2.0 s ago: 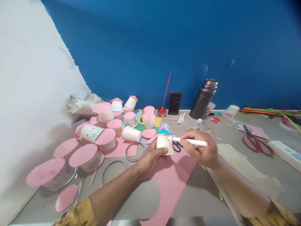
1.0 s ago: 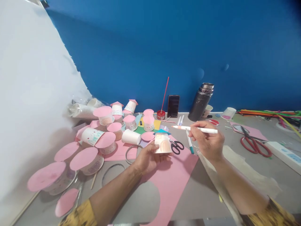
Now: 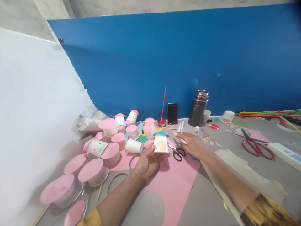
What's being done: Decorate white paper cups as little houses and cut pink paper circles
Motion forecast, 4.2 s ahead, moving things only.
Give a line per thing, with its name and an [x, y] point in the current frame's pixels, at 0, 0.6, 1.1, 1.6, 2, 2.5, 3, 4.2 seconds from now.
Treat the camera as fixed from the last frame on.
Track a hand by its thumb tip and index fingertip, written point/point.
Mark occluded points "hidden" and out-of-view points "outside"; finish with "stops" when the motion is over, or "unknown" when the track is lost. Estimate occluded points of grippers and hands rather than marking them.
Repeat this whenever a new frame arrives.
white paper cup house with blue roof: [161, 143] [158, 140] [159, 140] [161, 141] [165, 137] [161, 141] [163, 141] [156, 140]
white marker with orange tip: [182, 139] [177, 134] [176, 136] stops
left hand: [156, 144]/[160, 144] [153, 142]/[157, 142] [152, 140]/[159, 142] [160, 145]/[162, 141] [164, 152]/[161, 154] [153, 152]/[154, 159] [155, 152]/[156, 159] [154, 144]/[159, 141]
right hand: [179, 142]/[175, 137] [181, 138]/[178, 134] [175, 144]/[172, 143] [170, 148]/[174, 157] [175, 145]/[178, 155] [170, 148]/[175, 156] [175, 147]/[177, 155] [179, 139]/[180, 144]

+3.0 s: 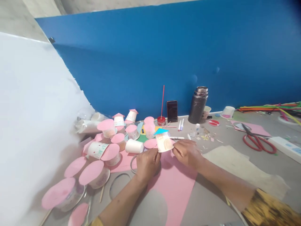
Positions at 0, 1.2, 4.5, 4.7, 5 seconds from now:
white paper cup house with blue roof: [163, 141] [156, 139] hidden hidden hidden
white marker with teal cap: [190, 138] hidden hidden hidden [249, 113]
left hand: [156, 152]/[157, 159] [154, 144]/[159, 141] unknown
right hand: [175, 145]/[178, 154] [179, 137]/[181, 142] unknown

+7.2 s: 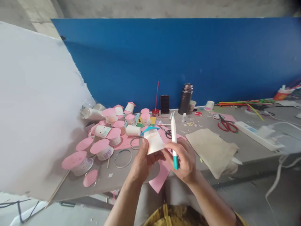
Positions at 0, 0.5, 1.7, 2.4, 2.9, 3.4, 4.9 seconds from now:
white paper cup house with blue roof: [153, 139] [156, 137] [141, 134] [143, 134] [144, 135] [146, 136] [156, 139]
white marker with teal cap: [174, 142] [179, 142] [178, 149] [170, 149] [172, 149] [174, 152] [183, 152]
left hand: [145, 137]/[159, 139] [153, 151]/[158, 152] [142, 144]/[143, 146] [145, 144]/[146, 148] [145, 145]/[147, 148] [146, 146]/[147, 150] [148, 149]/[147, 148]
right hand: [165, 147]/[163, 146] [170, 147]/[167, 150] [167, 150]/[166, 146] [160, 148]/[160, 146] [162, 149]/[162, 146] [164, 149]/[163, 148] [173, 150]/[172, 151]

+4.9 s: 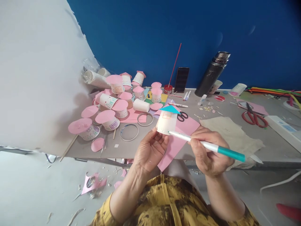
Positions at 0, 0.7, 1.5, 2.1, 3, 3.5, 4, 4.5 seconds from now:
white marker with teal cap: [206, 145] [209, 141] [195, 131] [186, 132] [197, 145] [203, 144] [212, 142] [219, 140]
left hand: [156, 130]/[156, 129] [155, 130]/[155, 130] [156, 130]/[157, 127] [164, 131]/[164, 131] [159, 128]/[158, 129] [157, 129]/[158, 128] [158, 131]/[157, 129] [159, 132]/[158, 130]
right hand: [191, 139]/[192, 141] [196, 135]/[196, 136] [184, 133]/[187, 130] [178, 132]/[176, 132] [181, 139]/[181, 136] [189, 137]/[187, 135] [197, 136]/[194, 136] [205, 135]/[201, 138]

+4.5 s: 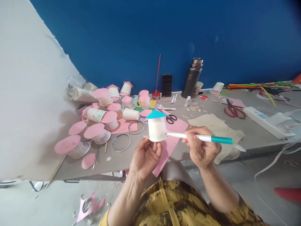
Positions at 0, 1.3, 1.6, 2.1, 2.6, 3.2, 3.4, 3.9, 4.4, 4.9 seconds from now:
white marker with teal cap: [199, 137] [201, 140] [207, 138] [180, 138] [172, 142] [190, 151] [184, 149] [187, 143] [192, 142] [206, 134]
left hand: [150, 139]/[148, 137] [150, 140]/[150, 137] [150, 140]/[150, 136] [149, 139]/[150, 135] [155, 140]/[154, 141] [149, 138]/[150, 140] stops
right hand: [187, 135]/[185, 138] [188, 137]/[185, 138] [195, 134]/[191, 134] [172, 137]/[171, 136] [166, 141]/[162, 140] [173, 146]/[171, 142] [169, 146]/[167, 144] [173, 141]/[170, 140] [179, 140]/[176, 141] [191, 130]/[189, 126]

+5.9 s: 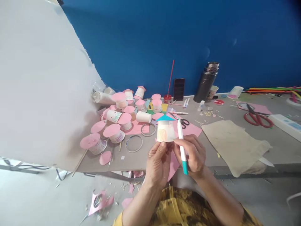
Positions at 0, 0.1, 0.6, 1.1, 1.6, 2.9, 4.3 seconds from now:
white paper cup house with blue roof: [166, 129] [167, 128] [167, 128] [168, 130] [169, 129] [175, 135] [168, 139]
white marker with teal cap: [182, 146] [181, 146] [201, 156] [202, 156] [204, 155] [213, 155] [198, 144]
right hand: [176, 143]/[174, 140] [177, 143]/[173, 140] [186, 150]/[183, 146] [187, 149]/[184, 147] [189, 149]/[186, 147] [197, 149]/[195, 151] [187, 143]/[186, 138]

